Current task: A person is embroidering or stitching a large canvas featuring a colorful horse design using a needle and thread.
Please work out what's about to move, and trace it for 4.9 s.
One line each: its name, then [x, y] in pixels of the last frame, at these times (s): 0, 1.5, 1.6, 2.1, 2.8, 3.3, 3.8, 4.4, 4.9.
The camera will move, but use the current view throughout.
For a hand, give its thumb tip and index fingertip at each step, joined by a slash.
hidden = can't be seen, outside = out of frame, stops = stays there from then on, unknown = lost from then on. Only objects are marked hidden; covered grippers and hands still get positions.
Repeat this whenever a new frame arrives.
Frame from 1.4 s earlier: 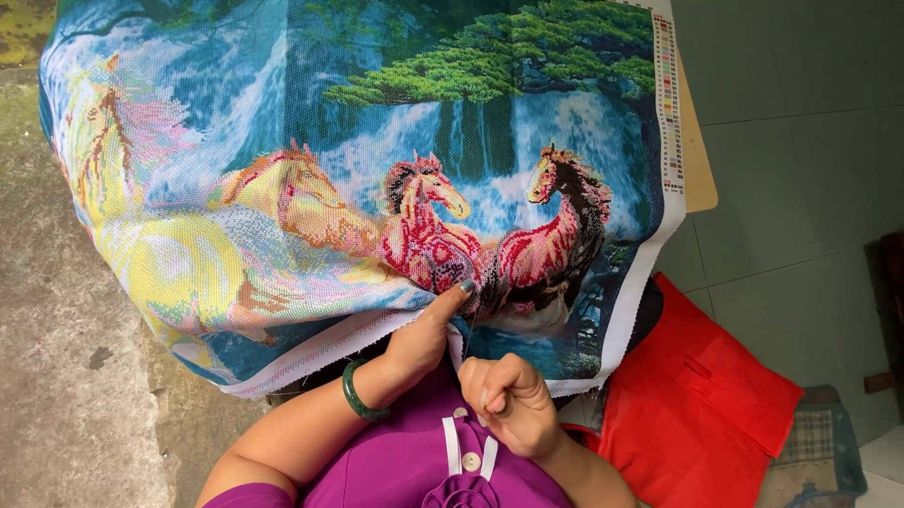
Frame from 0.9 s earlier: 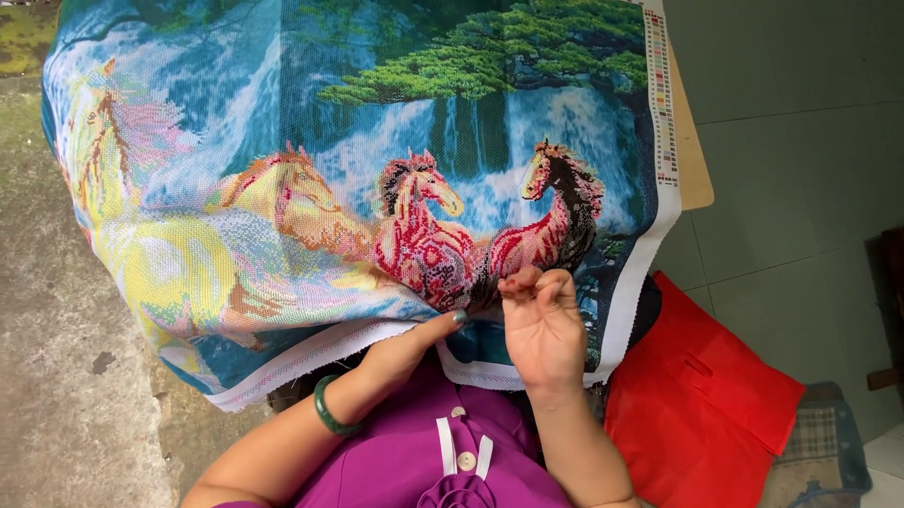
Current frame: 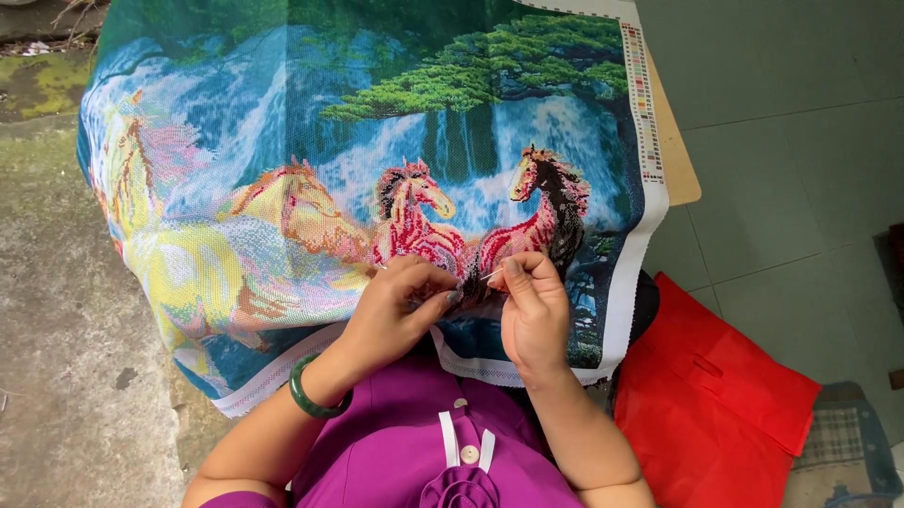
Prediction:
needle with thread: [487, 278] [454, 256] [455, 256] [548, 297] [473, 275] [438, 288] [492, 307] [481, 272] [449, 240]
left hand: [451, 295]/[454, 282] [447, 256]/[443, 259] [449, 259]/[444, 262] [458, 282]/[457, 289] [395, 272]/[398, 279] [419, 289]/[420, 278] [411, 260]/[412, 266] [433, 229]/[429, 229] [437, 240]/[438, 253]
right hand: [513, 261]/[508, 266] [459, 249]/[463, 251] [461, 252]/[464, 258] [546, 301]/[547, 305] [471, 302]/[480, 270] [443, 286]/[447, 284] [494, 309]/[501, 316] [487, 257]/[483, 268] [462, 234]/[457, 234]

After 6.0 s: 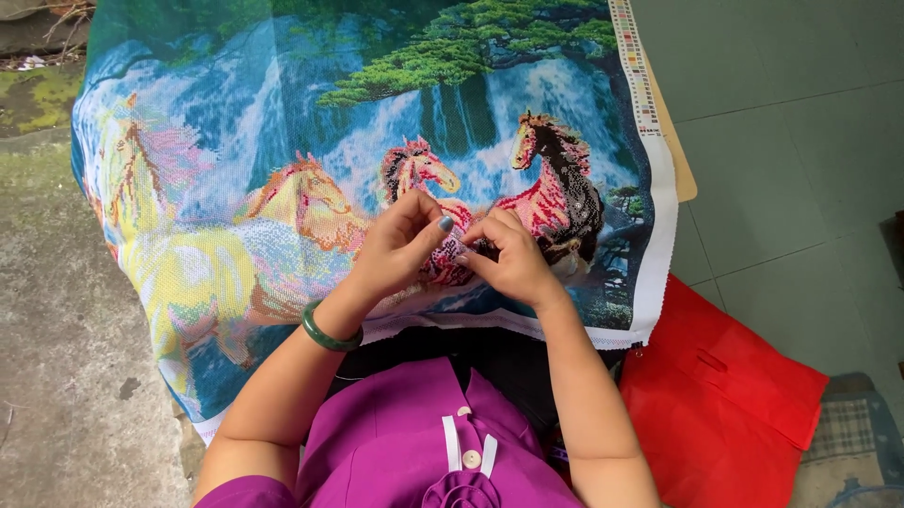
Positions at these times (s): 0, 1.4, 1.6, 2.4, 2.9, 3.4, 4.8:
purple thread snips: [561, 453] [561, 453] [561, 453] [561, 453] [559, 448] [556, 443] [599, 471]
needle with thread: [456, 240] [509, 246] [479, 248] [468, 250] [487, 248] [487, 244] [507, 246]
left hand: [446, 224]/[441, 229] [490, 248]/[496, 248] [472, 249]/[475, 244] [467, 251]/[465, 252] [483, 248]/[483, 248] [484, 243]/[485, 242] [506, 246]/[505, 245]
right hand: [459, 258]/[462, 243] [541, 217]/[543, 222] [569, 231]/[565, 234] [659, 348]/[663, 345] [616, 364]/[614, 361] [602, 441]/[593, 454] [631, 494]/[636, 496]

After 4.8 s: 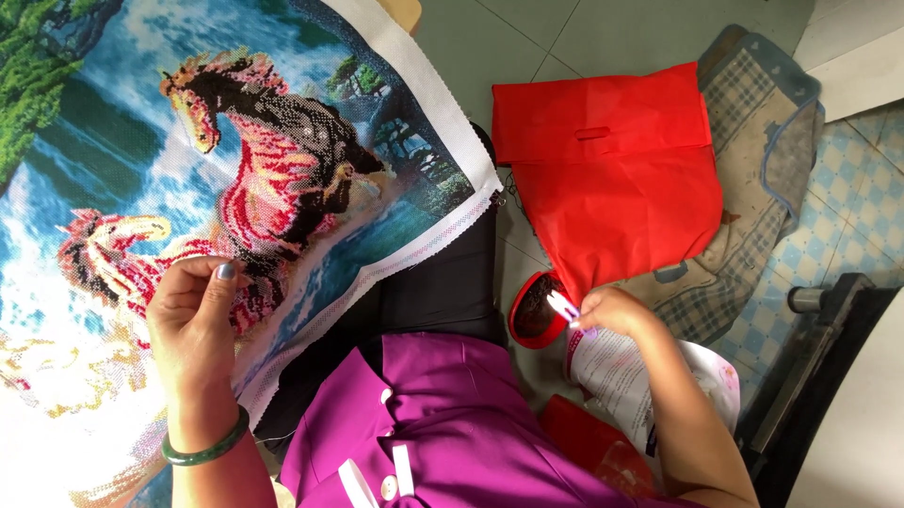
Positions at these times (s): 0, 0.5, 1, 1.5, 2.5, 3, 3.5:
purple thread snips: [564, 308] [502, 267] [310, 305] [239, 330] [179, 313] [157, 312] [200, 293]
needle with thread: [232, 265] [213, 262] [242, 249] [204, 260] [136, 257] [116, 274] [129, 254]
left hand: [228, 267]/[229, 266] [205, 269]/[211, 268] [238, 256]/[242, 252] [206, 263]/[212, 269] [146, 276]/[157, 275] [104, 279]/[115, 279] [120, 261]/[122, 264]
right hand: [574, 328]/[580, 325] [513, 272]/[514, 274] [345, 289]/[335, 298] [273, 310]/[267, 321] [212, 300]/[195, 268] [200, 295]/[180, 268] [223, 280]/[204, 261]

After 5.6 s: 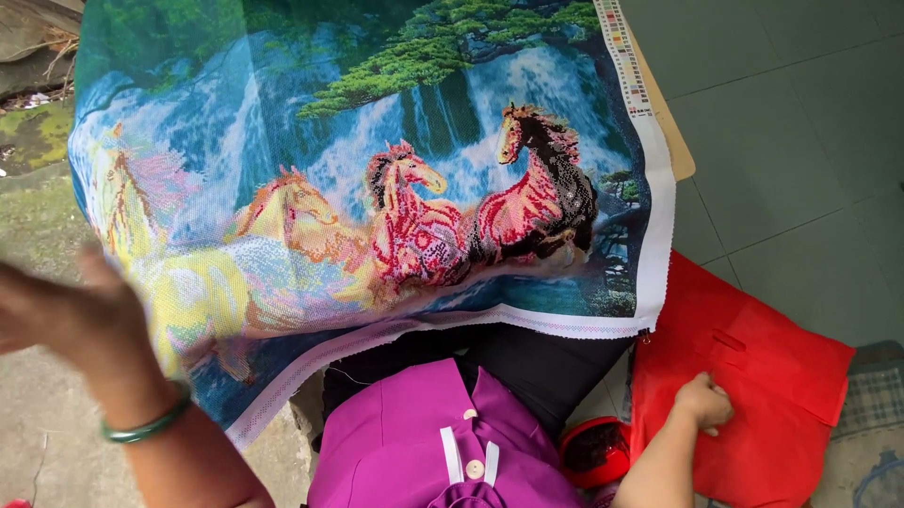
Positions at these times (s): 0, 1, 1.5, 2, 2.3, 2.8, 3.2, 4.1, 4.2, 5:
needle with thread: hidden [518, 283] [463, 249] [476, 242] [480, 238] [487, 248] [486, 239] [491, 253] [483, 252] [474, 258]
left hand: [140, 227]/[24, 208] [429, 269]/[423, 267] [450, 254]/[449, 253] [454, 253]/[452, 249] [465, 245]/[463, 213] [488, 250]/[489, 237] [474, 239]/[488, 230] [487, 243]/[491, 247] [482, 239]/[485, 249] [465, 235]/[467, 246]
right hand: [709, 374]/[707, 382] [531, 291]/[520, 284] [470, 258]/[462, 249] [495, 247]/[481, 236] [495, 251]/[481, 239] [497, 253]/[489, 241] [500, 253]/[491, 241] [491, 255]/[512, 238] [488, 254]/[508, 243] [497, 263]/[500, 270]

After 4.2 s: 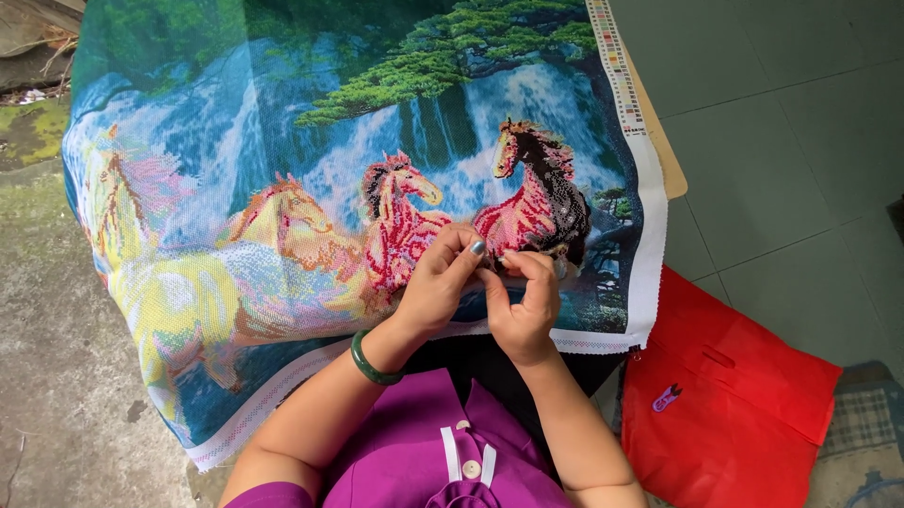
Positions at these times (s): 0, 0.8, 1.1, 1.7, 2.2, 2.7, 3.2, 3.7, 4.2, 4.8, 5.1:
left hand: [482, 249]/[485, 258] [465, 244]/[467, 255] [466, 247]/[469, 256] [466, 244]/[469, 251] [471, 248]/[473, 255] [472, 249]/[473, 256] [474, 253]/[476, 261] [474, 257]/[476, 264] [474, 258]/[476, 265] [472, 261]/[476, 260] [470, 269]/[476, 255]
right hand: [488, 264]/[508, 253] [498, 273]/[500, 280] [481, 269]/[481, 267] [477, 270]/[479, 262] [474, 269]/[478, 266] [475, 270]/[478, 267] [476, 273]/[477, 271] [477, 273]/[477, 273] [475, 277]/[476, 275] [477, 271]/[479, 264] [475, 273]/[478, 267]

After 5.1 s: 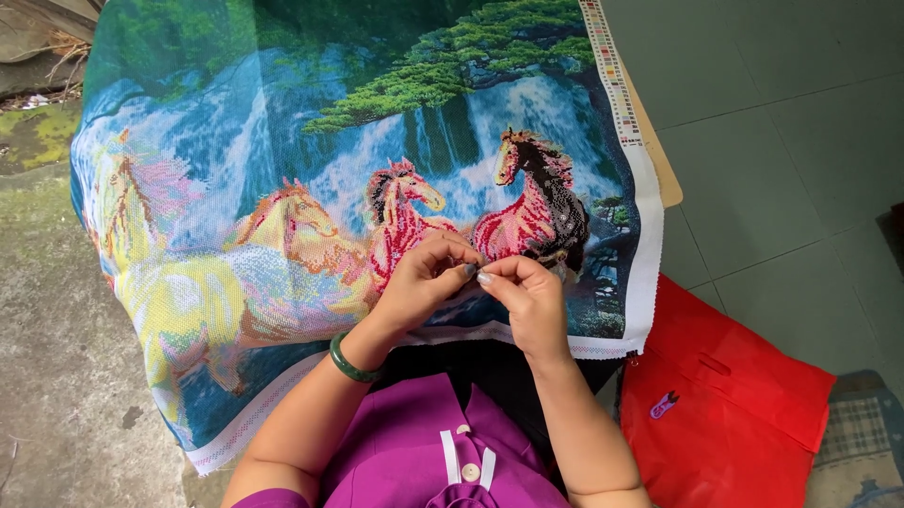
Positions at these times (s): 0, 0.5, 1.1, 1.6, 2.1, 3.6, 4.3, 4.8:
needle with thread: [477, 272] [467, 283] [461, 285] [460, 281] [463, 278] [480, 255] [474, 287] [463, 313]
left hand: [473, 273]/[479, 260] [461, 285]/[460, 276] [454, 286]/[457, 279] [438, 299]/[441, 299] [434, 282]/[440, 264] [481, 260]/[479, 264] [376, 387]/[386, 368] [443, 304]/[438, 282]
right hand: [478, 277]/[481, 271] [471, 287]/[471, 281] [467, 291]/[466, 287] [466, 283]/[467, 279] [471, 281]/[468, 277] [484, 255]/[484, 255] [489, 292]/[494, 287] [480, 303]/[484, 301]

